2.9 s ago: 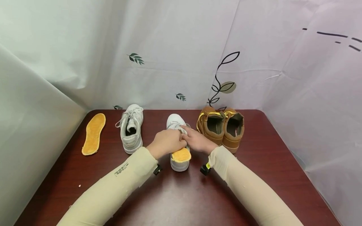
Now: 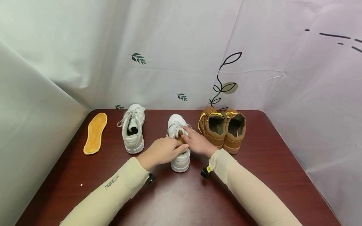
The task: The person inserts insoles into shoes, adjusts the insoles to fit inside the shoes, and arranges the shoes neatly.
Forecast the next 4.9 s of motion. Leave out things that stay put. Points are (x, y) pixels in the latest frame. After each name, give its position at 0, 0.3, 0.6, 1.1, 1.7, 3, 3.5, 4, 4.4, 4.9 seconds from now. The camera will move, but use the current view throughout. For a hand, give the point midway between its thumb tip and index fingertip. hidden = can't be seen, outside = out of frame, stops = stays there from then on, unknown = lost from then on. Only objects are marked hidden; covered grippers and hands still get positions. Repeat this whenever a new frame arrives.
white sneaker: (179, 139) (179, 139) (179, 139) (179, 139) (178, 139) (178, 140) (178, 139) (177, 137) (168, 129) (162, 126)
orange insole: (181, 141) (181, 141) (180, 144) (181, 144) (180, 145) (178, 144) (179, 146) (179, 149) (172, 137) (165, 129)
left hand: (183, 151) (185, 155) (182, 161) (180, 163) (180, 164) (164, 141) (166, 144) (166, 146) (158, 137) (151, 135)
right hand: (179, 131) (178, 131) (178, 131) (178, 132) (179, 131) (172, 154) (171, 168) (173, 170) (167, 156) (160, 147)

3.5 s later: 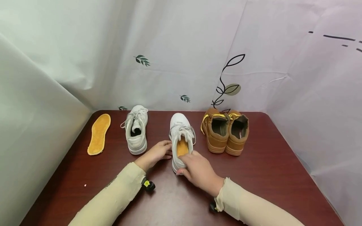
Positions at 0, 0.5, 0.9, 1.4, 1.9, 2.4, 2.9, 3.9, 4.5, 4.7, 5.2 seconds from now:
white sneaker: (182, 141) (180, 139) (172, 130) (166, 128) (160, 127) (158, 128) stops
orange insole: (182, 148) (182, 150) (176, 138) (168, 130) (162, 129) (158, 129) stops
left hand: (169, 145) (169, 147) (161, 138) (154, 136) (149, 139) (148, 143) (147, 148) (150, 151) (165, 152) (169, 153) (168, 154)
right hand: (174, 169) (177, 171) (171, 157) (163, 148) (156, 146) (152, 145) (148, 144) (164, 144) (184, 149) (188, 151) (186, 153)

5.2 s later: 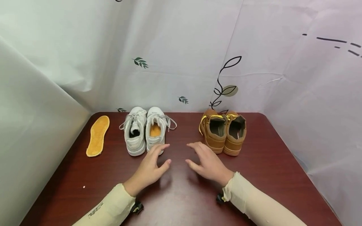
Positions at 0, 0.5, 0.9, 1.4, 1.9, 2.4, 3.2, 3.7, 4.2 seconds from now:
white sneaker: (135, 131) (135, 131) (135, 131) (135, 131) (134, 130) (133, 129) (126, 125) (124, 127) (128, 122)
left hand: (167, 154) (151, 148) (128, 144) (109, 143) (109, 142) (109, 139) (116, 135) (115, 138) (116, 135)
right hand: (184, 154) (166, 155) (143, 153) (129, 146) (127, 145) (128, 148) (131, 155) (133, 157) (140, 157)

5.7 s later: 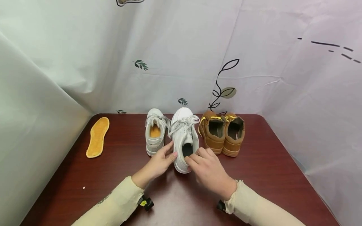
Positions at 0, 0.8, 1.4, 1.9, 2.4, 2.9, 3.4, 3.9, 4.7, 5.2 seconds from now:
left hand: (173, 148) (175, 150) (176, 147) (176, 147) (176, 148) (176, 147) (176, 146) (174, 155) (151, 154) (125, 144)
right hand: (186, 164) (185, 163) (182, 152) (183, 140) (184, 133) stops

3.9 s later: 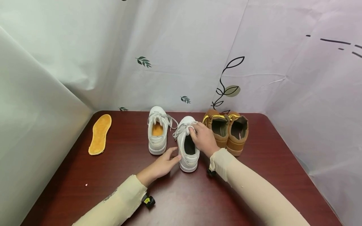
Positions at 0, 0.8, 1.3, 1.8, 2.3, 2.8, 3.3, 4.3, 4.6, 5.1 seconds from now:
orange insole: (100, 134) (100, 134) (100, 134) (101, 133) (101, 136) (102, 148) (103, 148) (107, 151) (109, 150) (119, 153)
left hand: (177, 154) (153, 153) (127, 142) (101, 139) (100, 146) (98, 150) (100, 146) (104, 150) (107, 148) (116, 151)

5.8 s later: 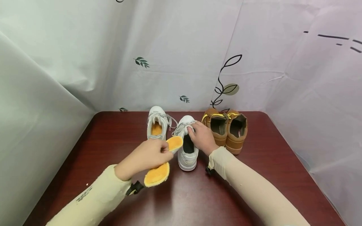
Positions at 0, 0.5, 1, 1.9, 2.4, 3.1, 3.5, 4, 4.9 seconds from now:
orange insole: (163, 160) (184, 155) (186, 152) (191, 148) (190, 156) (189, 152) (192, 149) (190, 145) (191, 143)
left hand: (162, 158) (180, 153) (183, 151) (187, 147) (190, 156) (189, 147) (194, 153) (189, 159) (190, 152)

